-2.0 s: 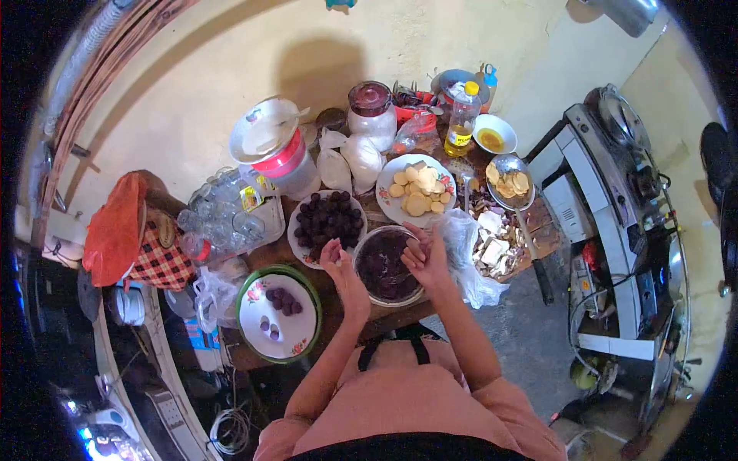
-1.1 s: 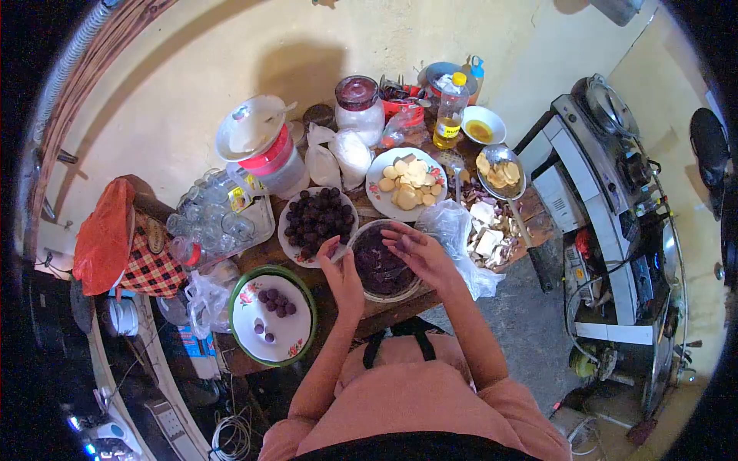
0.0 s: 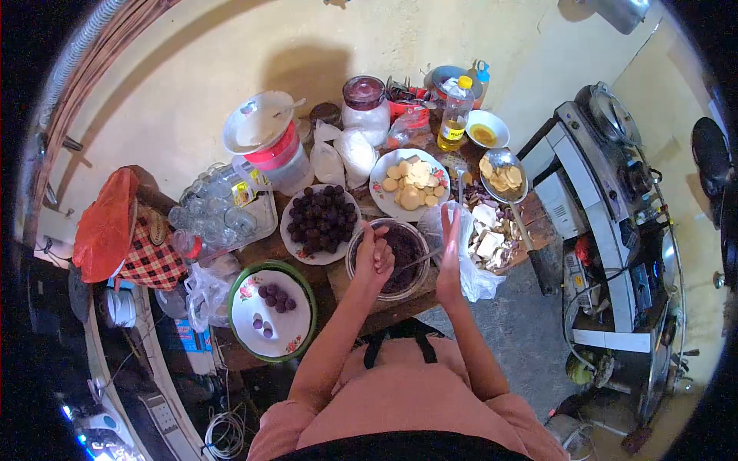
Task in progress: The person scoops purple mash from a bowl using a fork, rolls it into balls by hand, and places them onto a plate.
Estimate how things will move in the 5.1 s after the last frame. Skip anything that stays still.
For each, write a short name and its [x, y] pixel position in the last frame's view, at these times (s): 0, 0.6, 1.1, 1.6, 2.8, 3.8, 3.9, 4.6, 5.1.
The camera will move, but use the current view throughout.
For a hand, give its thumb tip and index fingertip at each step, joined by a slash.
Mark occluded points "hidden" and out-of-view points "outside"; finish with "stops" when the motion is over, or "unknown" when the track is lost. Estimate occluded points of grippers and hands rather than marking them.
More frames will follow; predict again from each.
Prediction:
left hand: [357, 223]/[389, 225] [348, 232]/[368, 228] [359, 229]/[386, 220] [373, 219]/[393, 211] [359, 221]/[388, 205] [371, 235]/[376, 199] [362, 245]/[362, 215] [370, 229]/[408, 203] [369, 231]/[406, 213]
right hand: [449, 239]/[462, 210] [373, 263]/[369, 238] [379, 268]/[373, 234] [446, 228]/[412, 189] [367, 258]/[359, 211] [357, 261]/[358, 214] [361, 281]/[351, 234] [375, 238]/[382, 179] [352, 274]/[331, 235]

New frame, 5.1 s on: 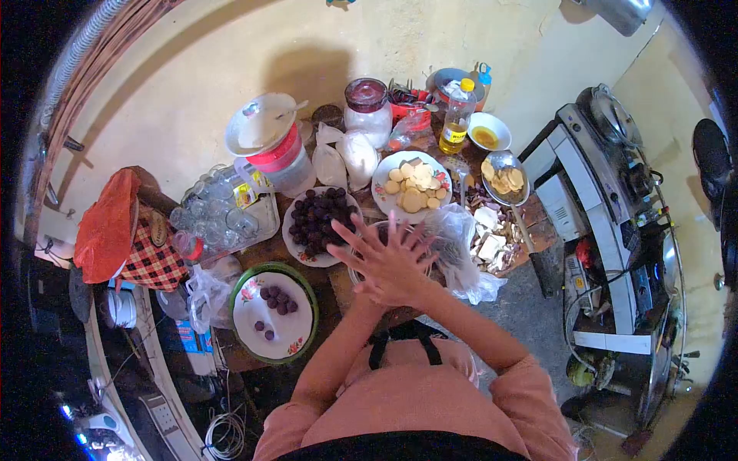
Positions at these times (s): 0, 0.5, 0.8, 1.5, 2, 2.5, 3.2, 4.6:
metal fork: hidden hidden hidden hidden hidden [429, 240] [392, 269] [402, 291]
purple mash ball: [396, 270] [394, 271] [393, 272] [348, 286] [321, 294] [263, 314] [272, 315] [272, 315]
left hand: [372, 233]/[409, 216] [372, 235]/[416, 214] [370, 225]/[410, 214] [366, 239]/[406, 215] [313, 266]/[325, 272] [265, 319]/[260, 310] [371, 295]/[364, 303] [371, 239]/[378, 253]
right hand: [355, 277]/[334, 238] [357, 249]/[364, 198] [431, 217]/[395, 171] [349, 264]/[333, 233] [330, 293]/[318, 243] [433, 245]/[444, 232] [398, 271]/[402, 274] [415, 323]/[414, 319]

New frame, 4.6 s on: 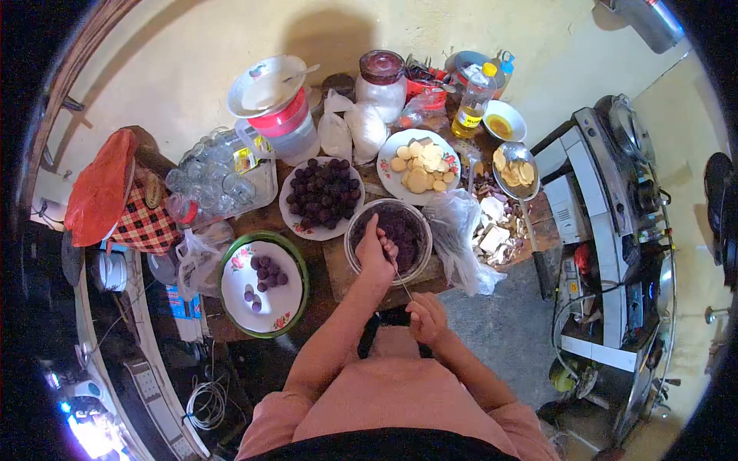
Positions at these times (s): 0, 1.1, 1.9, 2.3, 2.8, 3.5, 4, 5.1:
metal fork: [399, 275] [414, 261] stops
purple mash ball: hidden [368, 250] [381, 250] [383, 256] [395, 243] [367, 244] [376, 236] hidden
left hand: [372, 216]/[377, 232] [367, 204]/[381, 196] [351, 211]/[394, 200] [353, 213]/[388, 205] [382, 218]/[399, 235] [349, 208]/[372, 200] [368, 213]/[380, 220] [357, 221]/[402, 203]
right hand: [409, 311]/[408, 306] [442, 261]/[466, 247] [394, 247]/[398, 231] [384, 250]/[387, 239] [397, 240]/[399, 236] [407, 231]/[408, 225] [400, 245]/[400, 233] [354, 238]/[358, 198]

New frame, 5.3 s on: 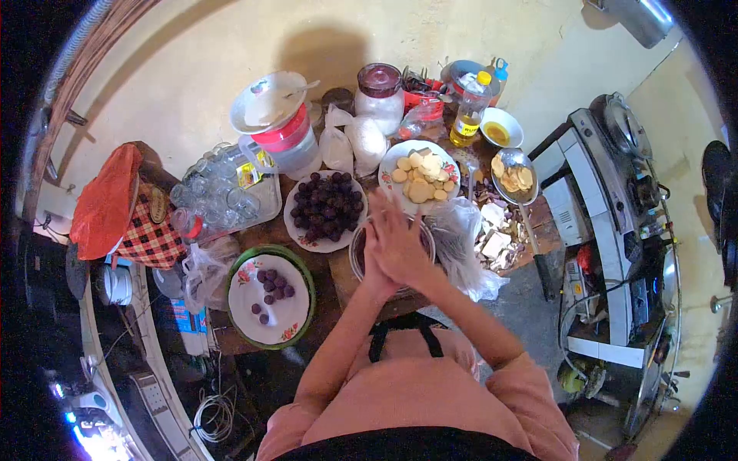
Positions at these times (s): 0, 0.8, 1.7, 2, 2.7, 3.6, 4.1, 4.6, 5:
left hand: [366, 225]/[395, 207] [378, 217]/[409, 205] [375, 215]/[416, 210] [378, 218]/[413, 204] [358, 214]/[395, 189] [363, 214]/[399, 197] [376, 209]/[410, 204] [380, 210]/[414, 204] [374, 214]/[411, 206]
right hand: [363, 240]/[370, 199] [365, 258]/[363, 217] [437, 180]/[406, 158] [363, 247]/[353, 207] [362, 237]/[360, 197] [372, 214]/[398, 190] [456, 186]/[423, 153] [406, 260]/[400, 245] [410, 254]/[407, 236]

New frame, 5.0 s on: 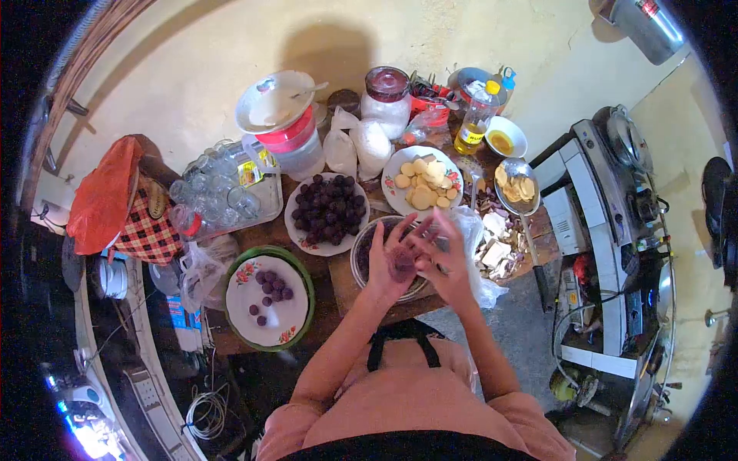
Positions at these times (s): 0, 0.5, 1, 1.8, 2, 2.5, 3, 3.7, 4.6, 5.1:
left hand: [378, 222]/[416, 215] [372, 223]/[405, 213] [374, 228]/[408, 219] [401, 236]/[435, 230] [396, 235]/[433, 225] [396, 236]/[415, 214] [395, 226]/[432, 219] [386, 219]/[429, 223] [393, 224]/[425, 218] [386, 234]/[407, 233]
right hand: [414, 264]/[412, 245] [409, 282]/[413, 262] [409, 276]/[410, 264] [387, 245]/[389, 198] [392, 256]/[386, 212] [382, 268]/[370, 225] [378, 250]/[370, 209] [440, 216]/[416, 167] [430, 201]/[426, 163] [455, 251]/[451, 230]

